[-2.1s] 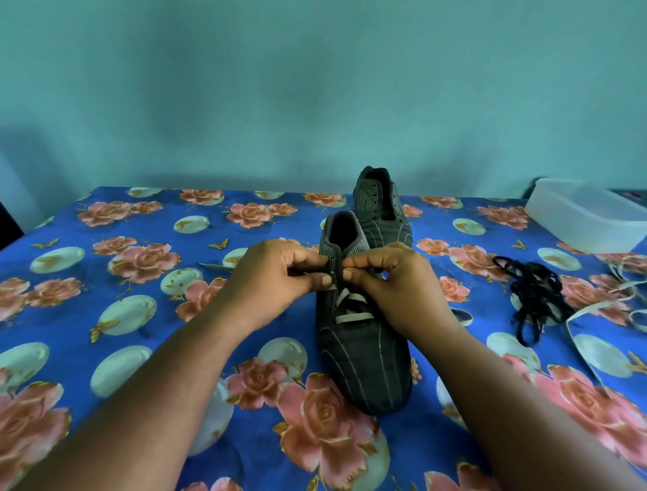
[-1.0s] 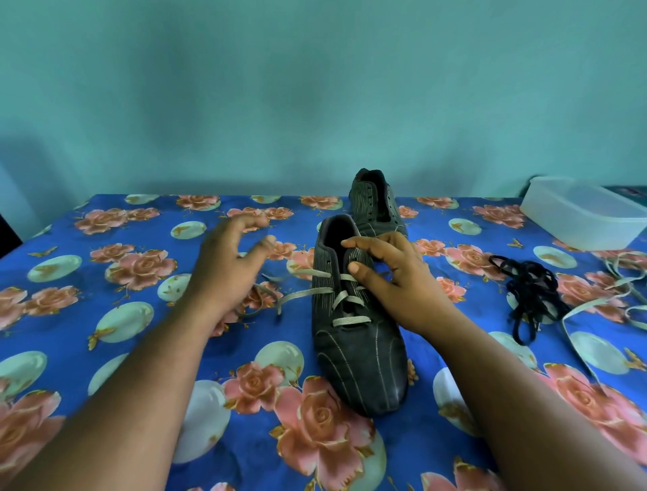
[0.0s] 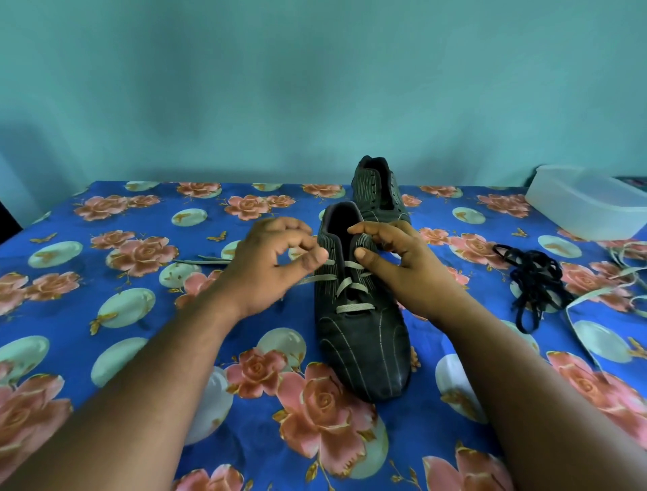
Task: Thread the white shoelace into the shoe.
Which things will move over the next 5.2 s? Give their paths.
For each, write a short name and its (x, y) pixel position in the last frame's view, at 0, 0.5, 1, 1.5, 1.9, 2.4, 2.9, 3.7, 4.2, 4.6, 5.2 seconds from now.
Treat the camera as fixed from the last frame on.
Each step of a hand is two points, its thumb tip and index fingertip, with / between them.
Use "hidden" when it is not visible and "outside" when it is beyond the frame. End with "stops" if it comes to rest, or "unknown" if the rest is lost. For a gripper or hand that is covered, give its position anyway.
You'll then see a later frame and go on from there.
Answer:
left hand: (324, 254)/(317, 259) (256, 223)/(251, 237) (333, 261)/(323, 262) (316, 253)/(321, 261) (324, 245)/(323, 280) (325, 261)/(325, 265) (337, 255)/(320, 271) (325, 261)/(319, 269) (290, 252)/(291, 252) (244, 246)/(245, 231) (341, 266)/(343, 290)
right hand: (357, 253)/(352, 229) (361, 251)/(351, 230) (351, 268)/(359, 268) (349, 267)/(359, 253) (350, 268)/(350, 271) (343, 264)/(342, 277) (346, 265)/(344, 270) (355, 248)/(340, 232) (353, 269)/(357, 236) (354, 267)/(354, 231) (336, 276)/(338, 265)

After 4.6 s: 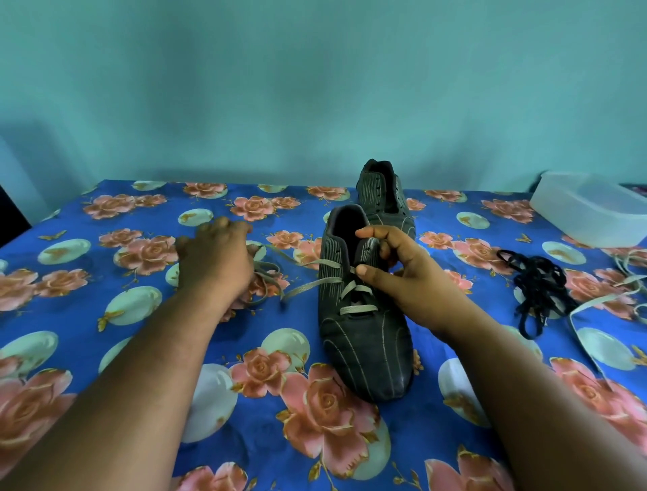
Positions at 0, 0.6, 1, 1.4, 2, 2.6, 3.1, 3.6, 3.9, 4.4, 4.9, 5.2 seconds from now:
white shoelace: (353, 288) (343, 285) (358, 278) (375, 280) (371, 271) (352, 299) (360, 292) stops
left hand: (250, 246)/(251, 231) (346, 268)/(348, 291) (351, 270)/(362, 272) (359, 271)/(354, 280) (346, 257)/(343, 275) (324, 233)/(325, 245) (372, 263)/(371, 253) (367, 259)/(370, 257) (372, 255)/(374, 247) (355, 248)/(353, 247) (353, 258)/(354, 255) (357, 260)/(362, 258)
right hand: (359, 269)/(360, 234) (341, 277)/(343, 267) (363, 251)/(363, 252) (477, 198)/(458, 210) (529, 224)/(500, 229) (471, 204)/(447, 208) (380, 247)/(386, 247) (377, 254)/(373, 250) (376, 256)/(376, 246) (374, 248)/(354, 230) (384, 247)/(372, 237) (377, 254)/(369, 233)

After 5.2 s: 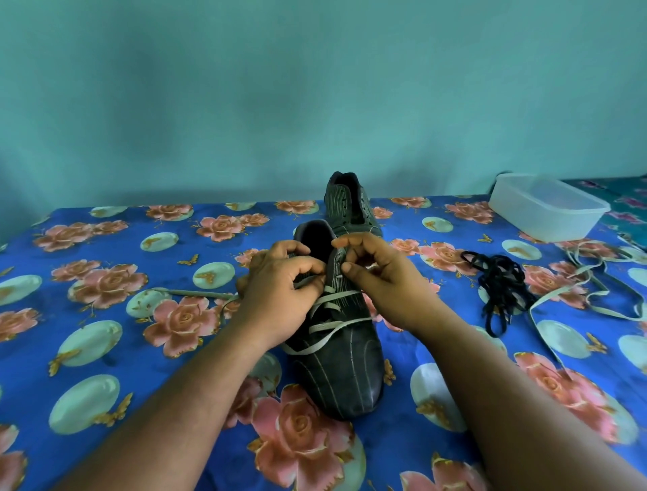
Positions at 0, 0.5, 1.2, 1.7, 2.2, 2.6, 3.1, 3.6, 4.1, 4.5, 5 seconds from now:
left hand: (324, 275)/(329, 273) (313, 277)/(317, 242) (294, 269)/(296, 271) (300, 278)/(299, 287) (298, 279)/(298, 289) (310, 287)/(296, 292) (294, 282)/(279, 306) (291, 280)/(279, 306) (292, 264)/(304, 240) (298, 271)/(308, 253) (304, 274)/(310, 262)
right hand: (344, 268)/(334, 247) (354, 266)/(355, 272) (341, 280)/(344, 275) (440, 243)/(443, 250) (370, 256)/(371, 260) (374, 255)/(373, 258) (378, 257)/(377, 264) (386, 253)/(383, 268) (416, 264)/(428, 255) (416, 243)/(414, 241) (370, 256)/(361, 244)

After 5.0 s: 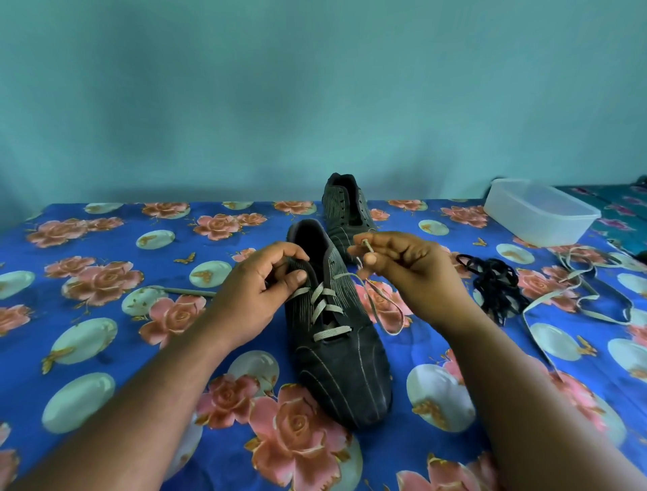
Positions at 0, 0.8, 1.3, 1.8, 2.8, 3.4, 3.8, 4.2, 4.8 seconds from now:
white shoelace: (327, 304) (335, 312) (335, 316) (335, 316) (332, 305) stops
black striped shoe: (336, 331) (345, 338) stops
left hand: (302, 274)/(308, 262) (312, 278)/(317, 264) (309, 285)/(318, 256) (310, 288)/(311, 267) (247, 245)/(247, 237) (240, 254)/(234, 264) (281, 255)/(278, 264) (256, 256)/(250, 268) (310, 276)/(309, 282)
right hand: (368, 257)/(360, 245) (326, 269)/(323, 270) (326, 275)/(323, 277) (327, 281)/(322, 280) (342, 276)/(335, 256) (351, 267)/(339, 255) (347, 266)/(337, 255) (353, 256)/(341, 260) (336, 282)/(328, 269)

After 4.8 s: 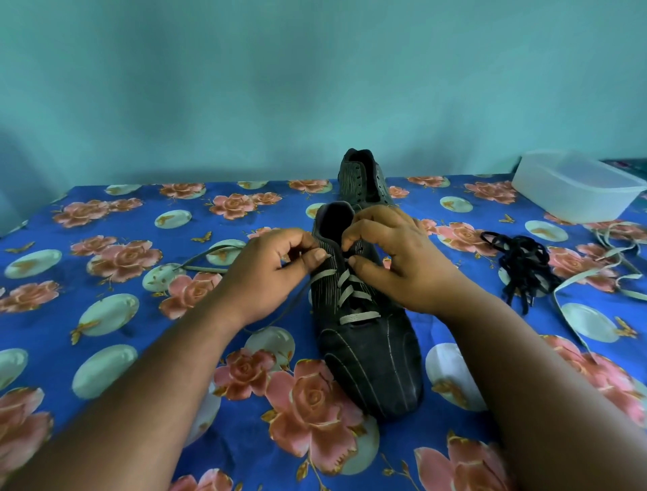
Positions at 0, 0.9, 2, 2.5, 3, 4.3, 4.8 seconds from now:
white shoelace: (350, 286) (348, 285) (342, 277) (354, 277) (354, 269) (352, 281) (350, 284)
left hand: (325, 252)/(324, 258) (320, 257)/(318, 259) (319, 256)/(309, 287) (350, 257)/(361, 258) (327, 247)/(332, 270) (352, 240)/(355, 232) (360, 246)/(358, 230)
right hand: (353, 258)/(344, 245) (343, 258)/(333, 245) (322, 287)/(324, 259) (373, 213)/(365, 222) (518, 192)/(478, 204) (373, 240)/(374, 236) (365, 248)/(366, 231)

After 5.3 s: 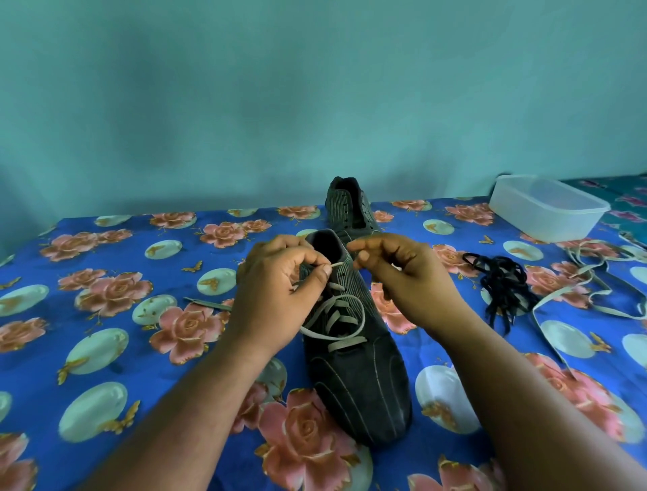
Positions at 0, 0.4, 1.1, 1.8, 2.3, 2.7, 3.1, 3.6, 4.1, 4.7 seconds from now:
left hand: (326, 263)/(326, 263) (316, 262)/(316, 268) (326, 276)/(332, 272) (308, 269)/(321, 256) (304, 275)/(310, 285) (305, 283)/(313, 294) (331, 292)/(308, 300) (330, 283)/(329, 288) (336, 278)/(329, 282) (319, 280)/(315, 298)
right hand: (362, 256)/(352, 247) (354, 274)/(340, 260) (349, 274)/(336, 256) (409, 242)/(406, 248) (358, 282)/(364, 283) (430, 240)/(431, 247) (361, 275)/(362, 260) (359, 274)/(358, 271) (359, 271)/(359, 267) (369, 262)/(375, 264)

